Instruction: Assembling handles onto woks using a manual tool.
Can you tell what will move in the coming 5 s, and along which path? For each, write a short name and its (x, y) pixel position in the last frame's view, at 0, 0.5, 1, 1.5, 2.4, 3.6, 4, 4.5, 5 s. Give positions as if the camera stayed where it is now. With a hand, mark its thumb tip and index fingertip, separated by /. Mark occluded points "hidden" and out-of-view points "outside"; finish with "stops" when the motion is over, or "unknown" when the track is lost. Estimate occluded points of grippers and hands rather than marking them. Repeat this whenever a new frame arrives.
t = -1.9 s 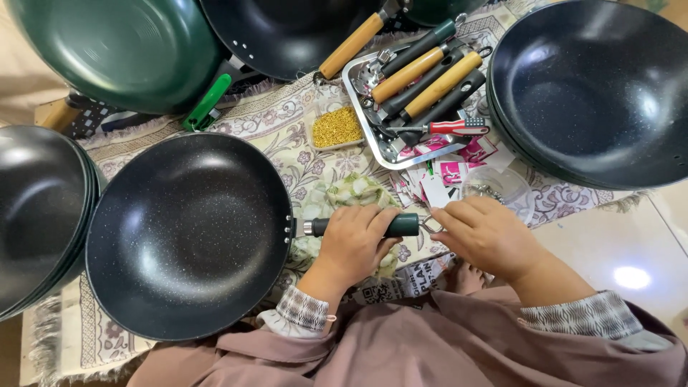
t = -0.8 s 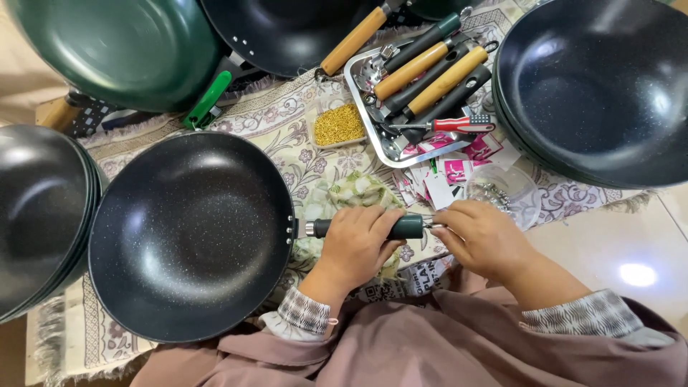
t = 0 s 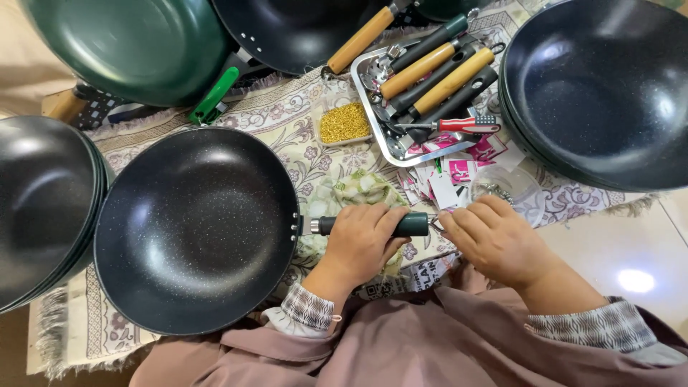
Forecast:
black speckled wok with green-tipped handle: (198, 231) (198, 235) (200, 232) (200, 233) (205, 233) (208, 221) stops
right hand: (442, 225)/(441, 213) (444, 227)/(442, 212) (440, 222)/(437, 218) (445, 230)/(444, 219) (442, 232)/(441, 213) (434, 220)/(433, 238) (435, 239)/(435, 221) (431, 216)/(431, 240) (434, 223)/(430, 234)

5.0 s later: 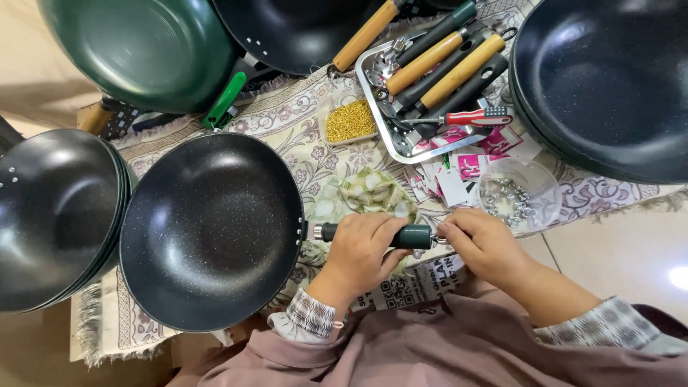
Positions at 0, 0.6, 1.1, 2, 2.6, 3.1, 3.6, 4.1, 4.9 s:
right hand: (444, 226)/(440, 236) (441, 226)/(445, 250) (439, 247)/(443, 221) (437, 252)/(439, 225) (443, 229)/(448, 252) (451, 245)/(439, 225) (444, 239)/(452, 251) (446, 255)/(444, 230) (445, 252)/(440, 230)

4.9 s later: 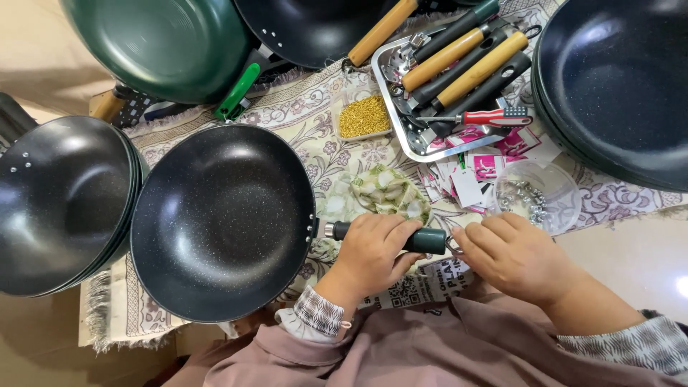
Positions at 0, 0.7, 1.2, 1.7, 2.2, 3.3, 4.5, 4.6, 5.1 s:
metal hanging loop screw: (454, 244) (455, 245) (453, 242) (452, 241) (466, 249) (464, 253) (457, 258) (456, 258) (464, 263)
left hand: (426, 250)/(422, 219) (422, 251)/(420, 221) (426, 249)/(422, 217) (425, 250)/(422, 218) (392, 248)/(384, 219) (391, 263)/(383, 226) (448, 264)/(439, 235) (447, 264)/(435, 238) (370, 263)/(354, 230)
right hand: (459, 250)/(454, 228) (459, 258)/(456, 229) (456, 251)/(454, 226) (453, 247)/(454, 227) (455, 262)/(459, 229) (466, 267)/(464, 237) (456, 262)/(460, 252) (458, 263)/(459, 253) (459, 273)/(459, 236)

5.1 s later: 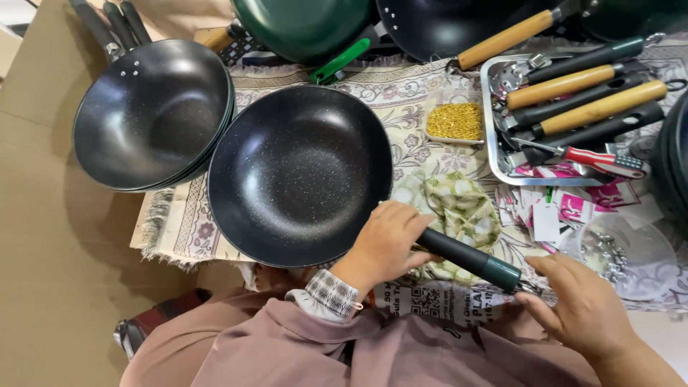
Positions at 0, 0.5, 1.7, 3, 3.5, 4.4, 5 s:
metal hanging loop screw: (530, 288) hidden hidden hidden (494, 232) (559, 213) (559, 213)
small white and green paper tag: (545, 220) (545, 220) (545, 220) (545, 220) (545, 220) (545, 220) (553, 209)
left hand: (435, 254)/(430, 218) (436, 252)/(419, 224) (370, 245)/(367, 211) (373, 243)/(374, 209) (368, 264)/(364, 224) (457, 255)/(455, 237) (437, 235)/(449, 197)
right hand: (521, 296)/(533, 260) (487, 284)/(499, 255) (493, 267)/(485, 235) (501, 248)/(515, 218) (527, 244)/(553, 203) (606, 222)/(611, 200) (554, 235)/(560, 183)

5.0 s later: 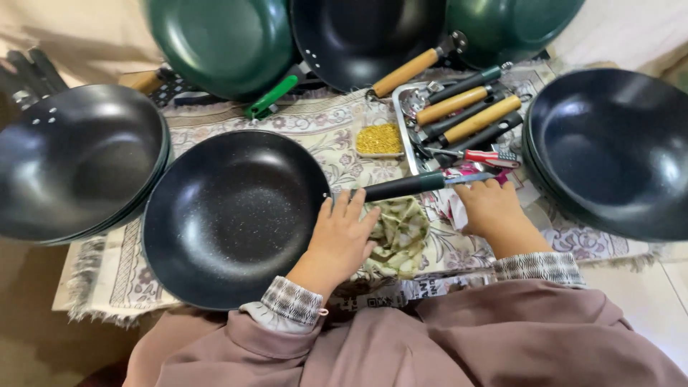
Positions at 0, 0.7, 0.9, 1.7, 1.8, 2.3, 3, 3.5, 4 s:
black speckled wok with green-tipped handle: (238, 219) (219, 221) stops
small white and green paper tag: (459, 212) (469, 209) (499, 210) (323, 239) (319, 240) (299, 217) (297, 219) (315, 241) (317, 256)
left hand: (370, 244)/(375, 209) (366, 254)/(367, 232) (342, 257)/(348, 239) (323, 248)/(329, 238) (321, 247)/(325, 240) (291, 225)/(289, 218) (288, 227)/(282, 214) (305, 247)/(298, 237) (307, 264)/(301, 253)
right hand: (462, 232)/(459, 190) (467, 226)/(468, 186) (476, 220)/(501, 171) (335, 268)/(318, 226) (335, 270)/(318, 226) (419, 174)/(417, 153) (393, 158)/(390, 151) (385, 157)/(383, 151) (396, 149)/(397, 147)

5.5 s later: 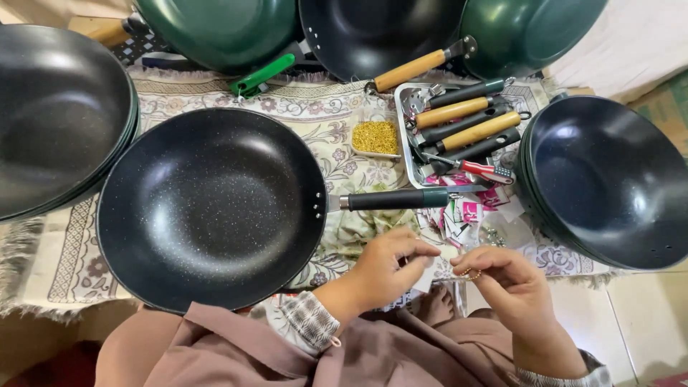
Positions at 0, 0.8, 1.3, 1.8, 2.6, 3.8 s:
small gold pin: (469, 275) (438, 267) (436, 267) (430, 262) (438, 258) (443, 261)
left hand: (424, 261)/(434, 256) (425, 266)/(427, 255) (425, 271)/(430, 261) (425, 264)/(434, 254) (431, 278)/(426, 250) (442, 282)/(432, 257)
right hand: (475, 277)/(477, 268) (444, 272)/(444, 261) (456, 269)/(447, 256) (437, 273)/(433, 265) (447, 267)/(442, 258) (447, 267)/(444, 261)

